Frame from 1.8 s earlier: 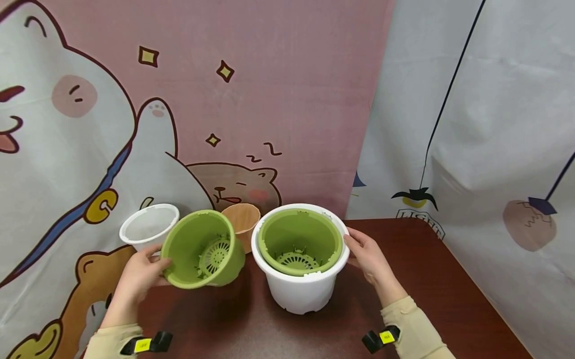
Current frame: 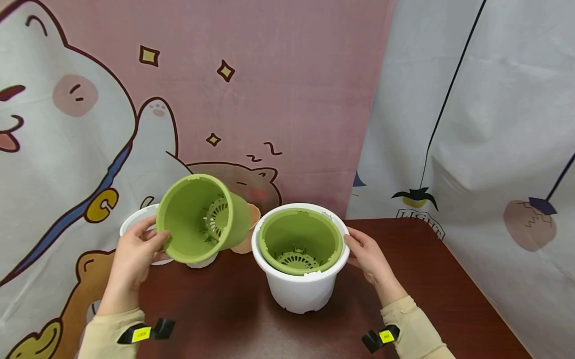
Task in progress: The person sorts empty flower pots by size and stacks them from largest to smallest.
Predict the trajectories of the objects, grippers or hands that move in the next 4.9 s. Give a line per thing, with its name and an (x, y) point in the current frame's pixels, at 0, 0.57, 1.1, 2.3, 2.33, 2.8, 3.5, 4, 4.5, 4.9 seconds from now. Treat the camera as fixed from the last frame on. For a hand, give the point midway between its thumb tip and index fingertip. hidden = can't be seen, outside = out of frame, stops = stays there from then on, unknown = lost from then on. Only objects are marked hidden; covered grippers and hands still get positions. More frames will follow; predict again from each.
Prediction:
smaller green flower pot: (203, 218) (217, 210) (232, 208) (270, 209) (272, 210) (282, 215) (291, 226) (296, 228) (299, 230) (300, 232)
left hand: (172, 222) (186, 213) (201, 207) (240, 204) (241, 204) (254, 208) (268, 216) (273, 219) (276, 221) (277, 222)

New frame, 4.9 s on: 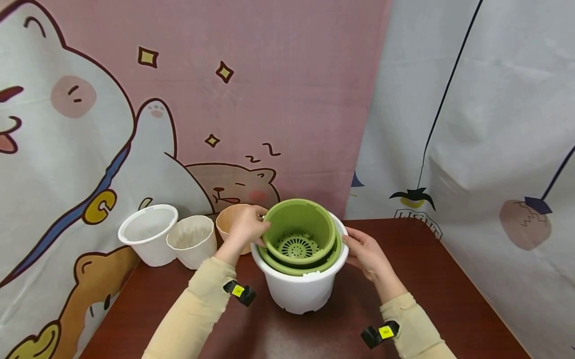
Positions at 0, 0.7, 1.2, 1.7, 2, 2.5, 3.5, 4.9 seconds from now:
left hand: (276, 222) (275, 220) (267, 218) (256, 222) (251, 225) (231, 231) (189, 236) (164, 234)

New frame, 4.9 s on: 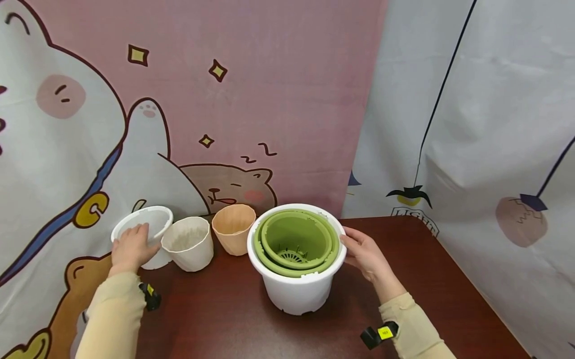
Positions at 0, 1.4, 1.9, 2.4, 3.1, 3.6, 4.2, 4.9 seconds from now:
small white rimmed flower pot: (145, 235) (138, 246) (136, 252) (134, 256) (126, 257) (121, 244) (124, 227) (166, 206)
left hand: (158, 237) (151, 252) (149, 258) (144, 260) (132, 254) (125, 244) (128, 231) (161, 211)

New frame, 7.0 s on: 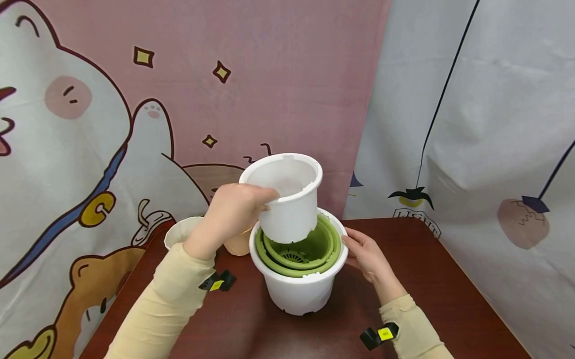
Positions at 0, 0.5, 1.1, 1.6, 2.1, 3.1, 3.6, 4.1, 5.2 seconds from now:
small white rimmed flower pot: (283, 196) (300, 207) (303, 221) (300, 225) (298, 228) (299, 236) stops
left hand: (274, 206) (288, 217) (296, 232) (293, 238) (292, 243) (293, 256) (294, 257) (297, 254) (266, 243)

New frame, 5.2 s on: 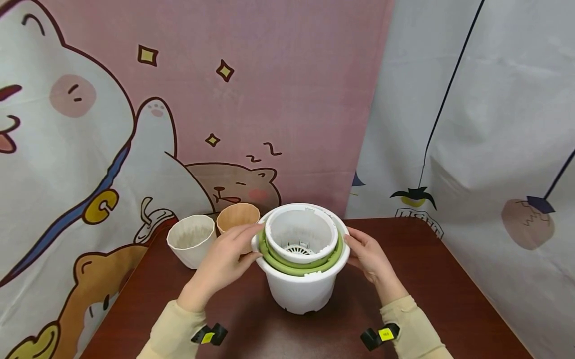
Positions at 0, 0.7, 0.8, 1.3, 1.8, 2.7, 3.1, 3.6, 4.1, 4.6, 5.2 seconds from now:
left hand: (268, 242) (243, 241) (240, 242) (222, 241) (209, 237) (209, 240) (209, 244) (207, 248) (205, 250) (201, 252) (198, 256)

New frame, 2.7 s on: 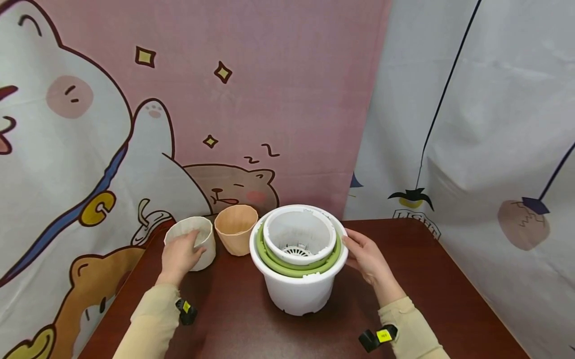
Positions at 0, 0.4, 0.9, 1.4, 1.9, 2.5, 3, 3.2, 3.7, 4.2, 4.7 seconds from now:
cream faceted flower pot: (190, 243) (191, 243) (190, 244) (191, 244) (188, 246) (185, 250) (183, 252) (182, 250) (177, 242) (176, 232) (179, 224)
left hand: (207, 241) (207, 246) (205, 250) (203, 251) (199, 254) (196, 258) (192, 261) (191, 260) (185, 254) (184, 248) (186, 242)

